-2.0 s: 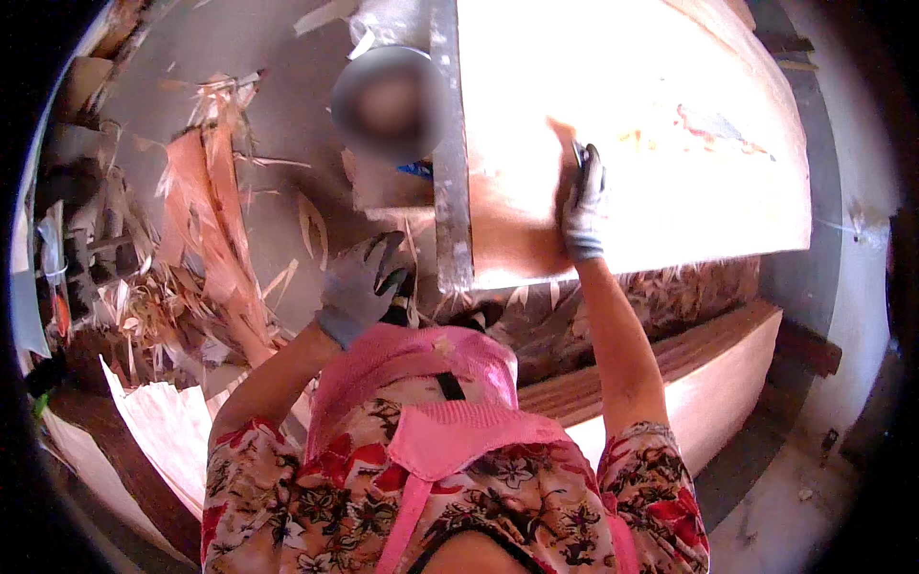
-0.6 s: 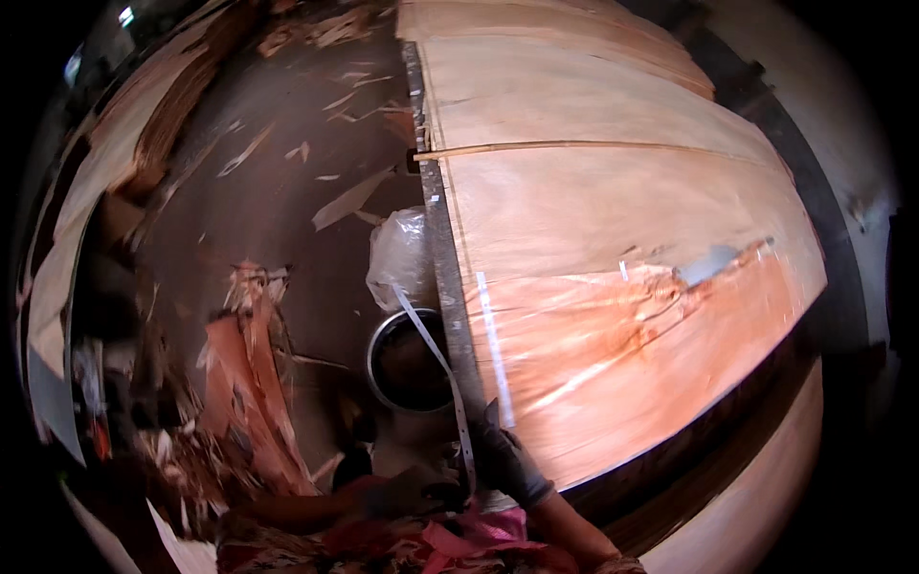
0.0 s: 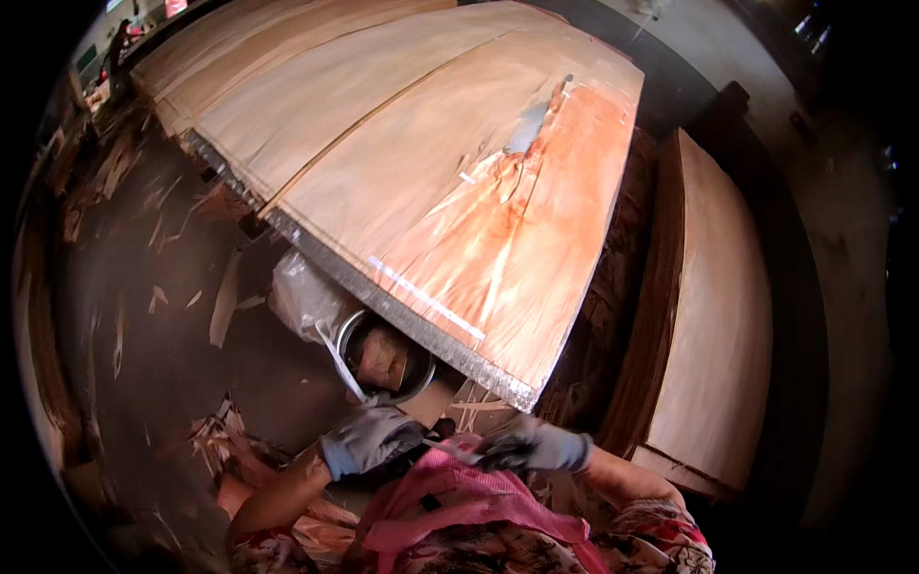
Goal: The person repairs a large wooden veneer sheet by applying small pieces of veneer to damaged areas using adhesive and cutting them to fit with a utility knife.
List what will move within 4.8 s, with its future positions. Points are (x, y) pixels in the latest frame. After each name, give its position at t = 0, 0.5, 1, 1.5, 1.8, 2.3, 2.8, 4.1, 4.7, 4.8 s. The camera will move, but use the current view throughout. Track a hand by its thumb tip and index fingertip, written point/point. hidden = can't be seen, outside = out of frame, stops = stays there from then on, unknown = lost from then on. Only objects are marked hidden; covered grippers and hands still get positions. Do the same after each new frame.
utility knife: (461, 391) (471, 415) (482, 440) (441, 444) (464, 434) (434, 392) (420, 371) (469, 428) (553, 351) (537, 340)
long white perforated tape strip: (349, 380) (398, 402) (443, 420) (399, 423) (416, 412) (401, 363) (341, 354) (425, 404) (434, 370) (427, 378)
left hand: (407, 443)/(415, 423) (479, 426)/(465, 423) (346, 367)/(354, 359) (383, 392)/(395, 407) (388, 389)/(393, 386) (382, 350)/(375, 344) (258, 336)/(258, 329) (427, 404)/(425, 407) (517, 357)/(507, 361) (517, 358)/(504, 361)
right hand: (497, 464)/(478, 456) (492, 436)/(474, 418) (469, 441)/(461, 444) (423, 447)/(415, 448) (463, 437)/(464, 427) (412, 387)/(416, 372) (403, 369)/(407, 359) (449, 405)/(441, 400) (556, 350)/(584, 329) (541, 341)/(562, 319)

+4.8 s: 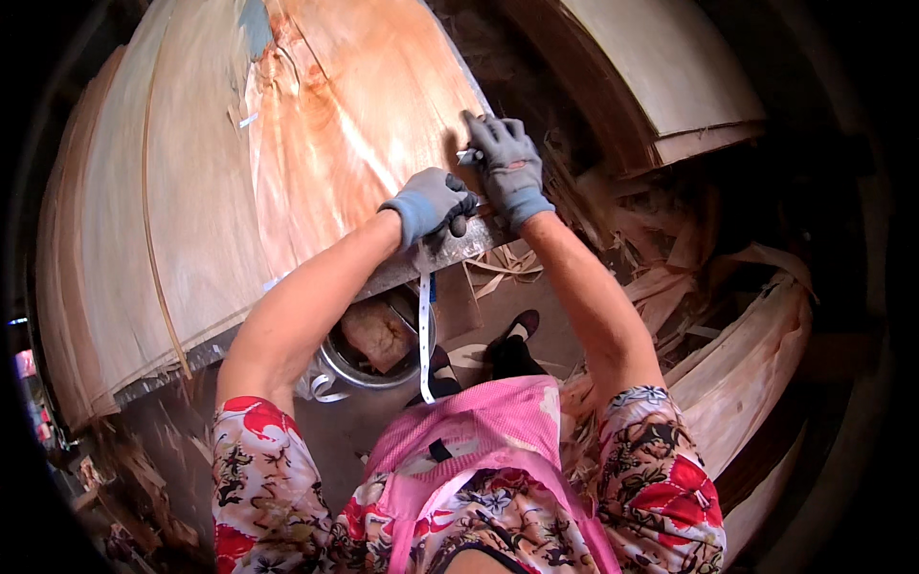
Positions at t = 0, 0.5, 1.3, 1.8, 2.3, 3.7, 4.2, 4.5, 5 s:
utility knife: (471, 156) (478, 160) (399, 188) (359, 102) (339, 82) (348, 78) (343, 71) (302, 184) (392, 278)
long white perforated tape strip: (425, 309) (366, 266) (323, 254) (287, 190) (292, 174) (254, 145) (198, 287) (309, 432) (282, 374)
left hand: (472, 196)/(466, 212) (383, 234)/(378, 251) (322, 221)/(329, 226) (268, 100)/(277, 104) (299, 80)/(295, 96) (238, 77)/(236, 79) (190, 281)/(202, 292) (305, 433)/(312, 432) (279, 361)/(288, 355)
right hand: (475, 154)/(469, 115) (488, 152)/(477, 124) (408, 182)/(389, 159) (364, 96)/(344, 75) (323, 79)/(313, 77) (325, 89)/(313, 85) (321, 84)/(313, 80) (307, 184)/(280, 170) (393, 268)/(361, 242)

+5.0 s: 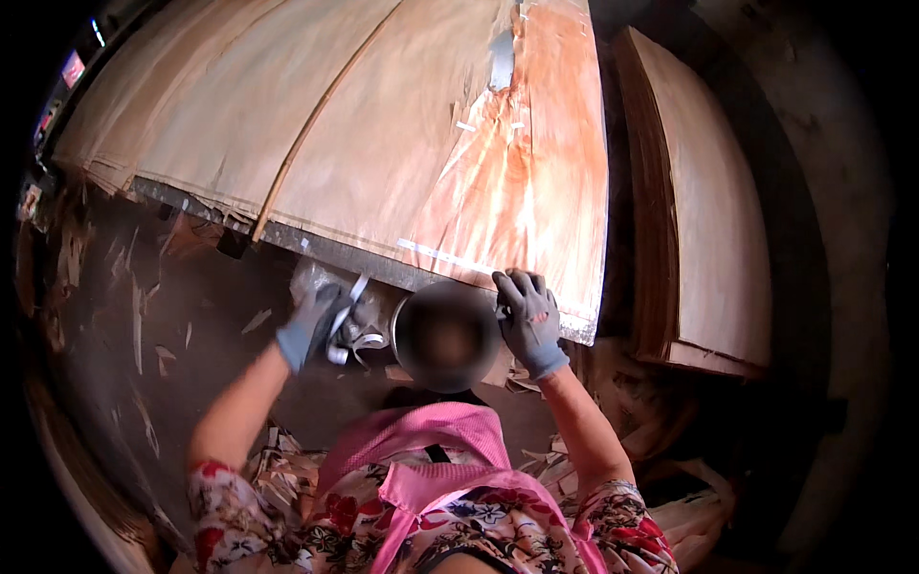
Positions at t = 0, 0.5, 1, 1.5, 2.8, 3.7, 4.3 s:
utility knife: (503, 311) (464, 225) (467, 219) (499, 308) hidden hidden (451, 453)
long white perforated tape strip: (345, 309) (391, 245) (370, 226) hidden hidden hidden hidden
left hand: (355, 298)/(360, 300) (434, 186)/(430, 199) (394, 187)/(391, 191) (338, 448)/(339, 451) (505, 416)/(506, 409) (495, 410)/(488, 412) (485, 418)/(480, 423)
right hand: (506, 306)/(504, 275) (470, 216)/(466, 181) (445, 214)/(434, 198) (482, 308)/(487, 282) (485, 440)/(465, 432) (460, 456)/(470, 426) (458, 454)/(457, 431)

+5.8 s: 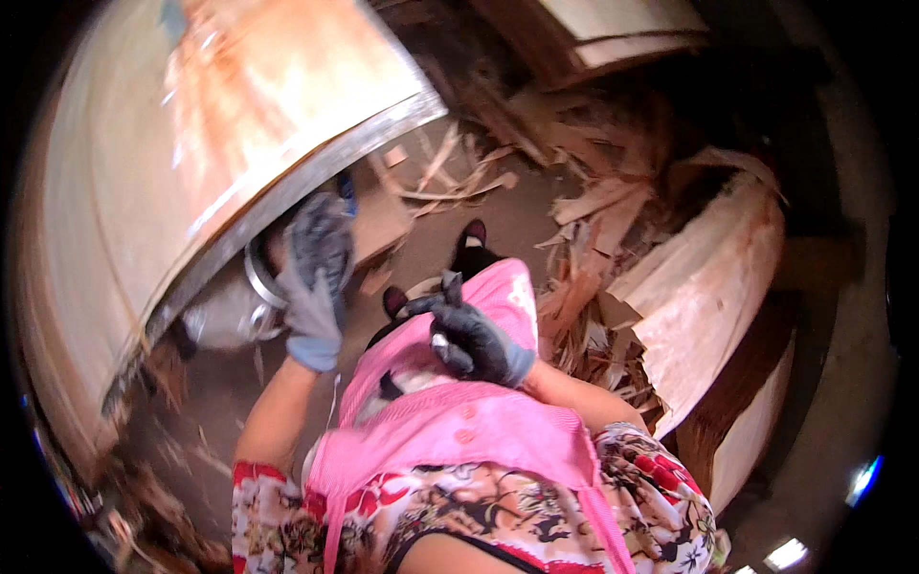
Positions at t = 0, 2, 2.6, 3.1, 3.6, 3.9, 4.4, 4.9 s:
utility knife: (448, 309) (588, 229) (685, 151) (714, 75) (642, 65) (574, 58) (577, 123) (753, 113)
long orange veneer strip: (603, 197) (608, 164) (682, 94) (673, 46) (578, 10) (521, 41) (524, 39) outside
left hand: (327, 254)/(310, 214) (268, 147)/(246, 125) (391, 96)/(373, 54) (595, 70)/(598, 53) outside unknown
right hand: (438, 312)/(417, 317) (583, 227)/(575, 226) (670, 149)/(653, 135) (695, 70)/(672, 49) (635, 85)/(634, 51) (575, 75)/(557, 44) (575, 136)/(566, 134) (744, 123)/(739, 113)

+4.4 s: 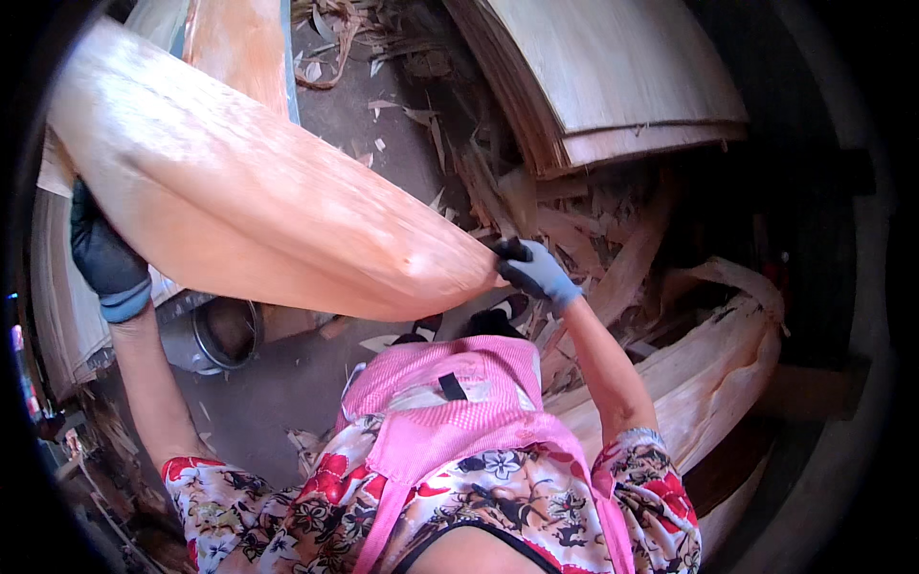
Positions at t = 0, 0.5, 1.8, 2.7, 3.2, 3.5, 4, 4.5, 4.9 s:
utility knife: (508, 250) (745, 270) outside hidden outside outside outside outside outside
long orange veneer strip: (323, 230) (506, 123) outside hidden (178, 14) (161, 18) (158, 42) (132, 46) (151, 58)
left hand: (99, 197)/(94, 171) (280, 62)/(304, 49) (225, 40)/(237, 41) (83, 161)/(85, 163) (181, 49)/(151, 66) (158, 55)/(135, 57) (139, 84)/(135, 86) (115, 136)/(107, 135) (147, 140)/(140, 145)
right hand: (499, 266)/(494, 259) (727, 282)/(725, 267) outside unknown

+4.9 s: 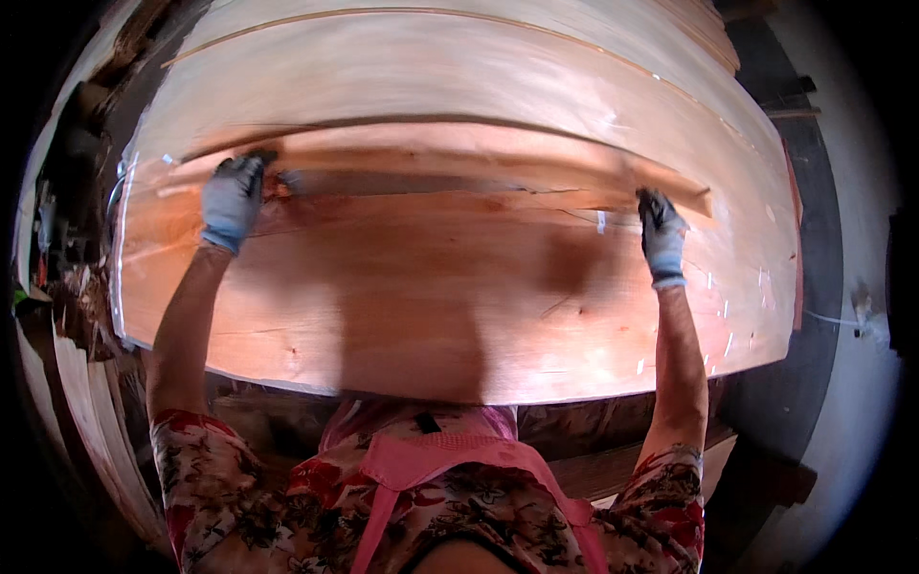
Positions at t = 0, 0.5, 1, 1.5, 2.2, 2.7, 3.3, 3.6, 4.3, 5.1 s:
utility knife: (646, 199) (691, 187) (649, 233) (625, 187) (548, 176) (545, 174) (543, 191) (528, 222) (622, 209) (266, 139)
long orange veneer strip: (452, 149) (532, 105) (540, 178) (471, 157) (417, 164) (373, 166) (403, 159) (472, 192) (451, 187) (345, 179)
left hand: (260, 174)/(267, 156) (250, 139)/(268, 115) (268, 182)/(280, 160) (274, 164)/(289, 140) (338, 149)/(346, 136) (223, 208)/(213, 183) (234, 152)/(222, 134) (209, 175)/(193, 152) (211, 178)/(196, 159) (230, 151)/(202, 126)
right hand: (645, 205)/(641, 193) (687, 195)/(691, 182) (643, 238)/(642, 230) (627, 206)/(621, 179) (544, 204)/(536, 175) (543, 209)/(534, 173) (528, 216)/(531, 191) (504, 220)/(514, 193) (609, 205)/(610, 193) (278, 146)/(274, 128)

